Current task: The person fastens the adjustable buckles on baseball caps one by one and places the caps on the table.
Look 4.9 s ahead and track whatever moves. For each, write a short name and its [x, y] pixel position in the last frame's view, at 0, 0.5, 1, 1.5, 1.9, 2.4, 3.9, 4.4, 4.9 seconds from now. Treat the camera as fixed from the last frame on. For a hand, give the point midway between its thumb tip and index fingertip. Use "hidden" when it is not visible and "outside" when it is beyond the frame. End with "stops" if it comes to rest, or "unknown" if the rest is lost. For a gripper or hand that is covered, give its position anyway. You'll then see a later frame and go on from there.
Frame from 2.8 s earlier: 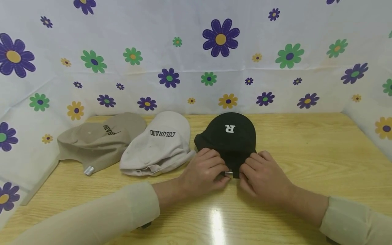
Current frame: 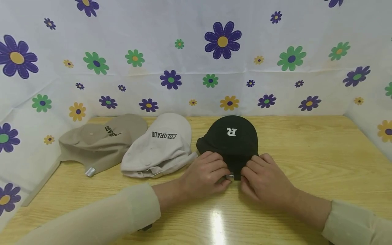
khaki Colorado baseball cap: [102, 142] [102, 142] [102, 142] [102, 142] [102, 142] [102, 142] [102, 142] [107, 141] [106, 134]
left hand: [220, 171] [220, 170] [219, 170] [219, 171] [221, 174] [223, 174] [131, 139] [100, 146] [93, 125]
right hand: [236, 173] [237, 173] [237, 172] [224, 173] [224, 175] [227, 175] [235, 156] stops

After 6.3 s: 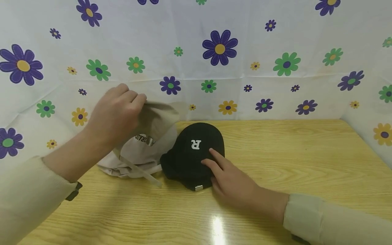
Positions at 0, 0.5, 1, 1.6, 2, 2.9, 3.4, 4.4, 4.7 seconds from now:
black baseball cap with white R: [194, 156] [178, 158] [161, 162] [159, 161] [163, 159] stops
khaki Colorado baseball cap: [147, 122] [159, 119] [160, 120] [174, 127] [202, 139] [240, 157] [237, 154] [234, 154] [234, 153]
off-white Colorado baseball cap: [137, 152] [127, 157] [116, 161] [105, 150] stops
left hand: [135, 104] [145, 102] [149, 103] [162, 108] [190, 119] [235, 146] [197, 151] [181, 186] [186, 184]
right hand: [201, 166] [184, 171] [171, 175] [185, 179] [209, 181] [225, 180] [222, 181] [218, 185] [218, 181]

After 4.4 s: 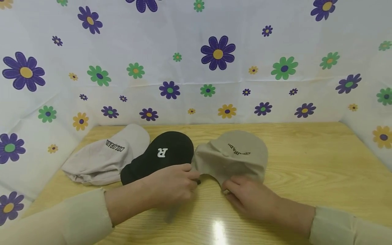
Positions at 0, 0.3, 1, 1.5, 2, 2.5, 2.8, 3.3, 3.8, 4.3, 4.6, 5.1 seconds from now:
left hand: [180, 190] [185, 188] [219, 206] [219, 196] [217, 188] [219, 187] [219, 188] [219, 185] [222, 186] [218, 185] [219, 185] [221, 186]
right hand: [217, 189] [218, 185] [228, 184] [228, 183] [228, 180] [228, 180] [226, 182] [226, 181] [225, 182] stops

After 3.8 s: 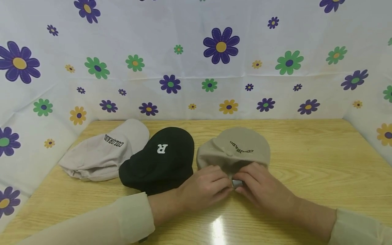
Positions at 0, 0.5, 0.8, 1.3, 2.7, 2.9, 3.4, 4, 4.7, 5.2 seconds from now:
right hand: [226, 179] [227, 179] [227, 179] [227, 181] [226, 180] [229, 177] [232, 179] [237, 179] [235, 181] [244, 182]

